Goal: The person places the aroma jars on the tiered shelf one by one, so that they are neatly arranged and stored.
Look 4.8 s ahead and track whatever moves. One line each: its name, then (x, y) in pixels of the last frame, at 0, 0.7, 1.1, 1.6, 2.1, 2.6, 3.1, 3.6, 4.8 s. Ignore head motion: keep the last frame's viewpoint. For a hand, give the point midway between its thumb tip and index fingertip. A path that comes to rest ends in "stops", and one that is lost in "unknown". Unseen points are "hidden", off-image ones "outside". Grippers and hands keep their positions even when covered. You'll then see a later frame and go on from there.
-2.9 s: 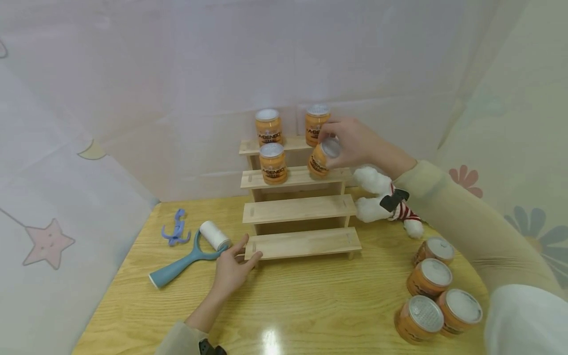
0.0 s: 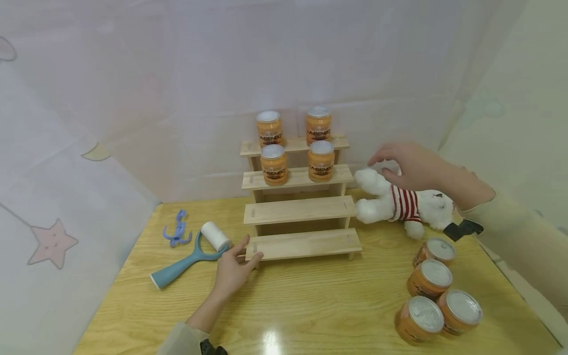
orange aroma jar with silver lid: (435, 252) (435, 252) (435, 252) (434, 252) (432, 250) (428, 243) (400, 211) (359, 203) (291, 193)
right hand: (367, 169) (399, 213) (414, 236) (422, 255) (417, 249) (418, 236) (391, 205) (351, 197) (282, 190)

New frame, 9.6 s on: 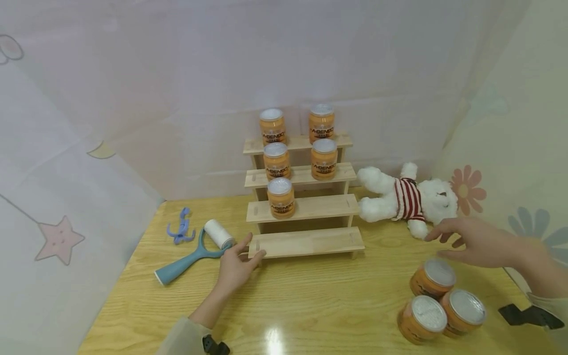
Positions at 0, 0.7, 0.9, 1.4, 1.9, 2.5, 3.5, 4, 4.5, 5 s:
orange aroma jar with silver lid: (433, 278) (433, 278) (433, 278) (434, 274) (420, 241) (395, 214) (341, 194) (331, 195) stops
right hand: (424, 249) (423, 268) (422, 272) (425, 271) (412, 235) (389, 210) (334, 190) (321, 190) stops

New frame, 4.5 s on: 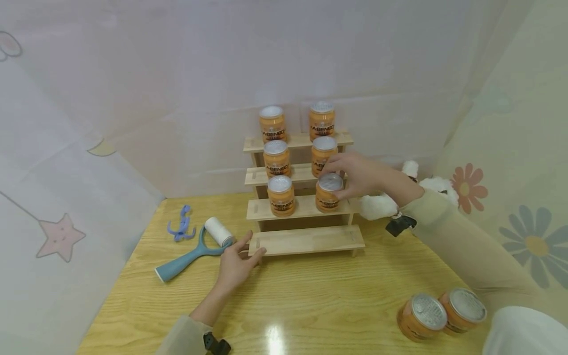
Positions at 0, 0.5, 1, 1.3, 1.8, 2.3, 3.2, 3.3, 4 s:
orange aroma jar with silver lid: (422, 318) (422, 318) (422, 318) (422, 318) (422, 318) (422, 318) (422, 318) (420, 318) (411, 304)
right hand: (318, 188) (321, 187) (324, 188) (338, 197) (365, 240) (380, 270) (403, 316) (405, 321) (402, 302)

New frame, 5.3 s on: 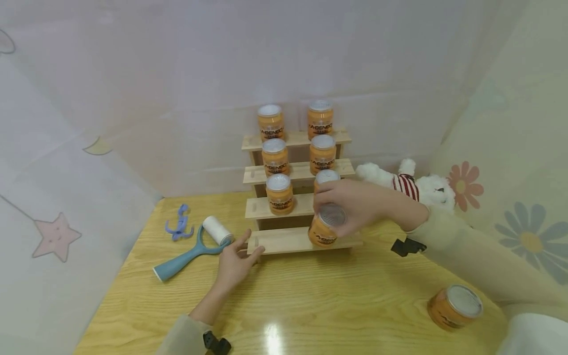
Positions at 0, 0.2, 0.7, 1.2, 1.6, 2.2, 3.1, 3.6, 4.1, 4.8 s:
orange aroma jar with silver lid: (327, 226) (313, 226) (295, 227) (285, 230) stops
orange aroma jar with silver lid: (455, 308) (455, 308) (455, 308) (455, 308) (455, 308) (455, 308) (455, 308) (455, 308) (455, 308) (444, 304)
right hand: (317, 222) (305, 222) (285, 225) (274, 226) (270, 227) (270, 225) (308, 211) (368, 226) (407, 256) (436, 297)

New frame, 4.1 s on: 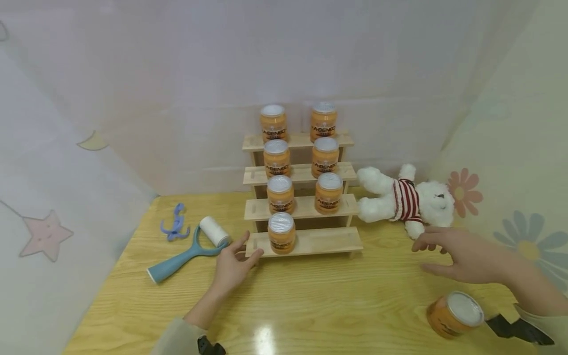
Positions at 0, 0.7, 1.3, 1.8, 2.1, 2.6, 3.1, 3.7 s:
orange aroma jar with silver lid: (455, 315) (451, 315) (445, 308) (425, 276) (404, 254) (371, 232) (344, 229) (332, 232)
right hand: (409, 262) (436, 303) (440, 295) (418, 265) (397, 245) (360, 225) (330, 221) (320, 224)

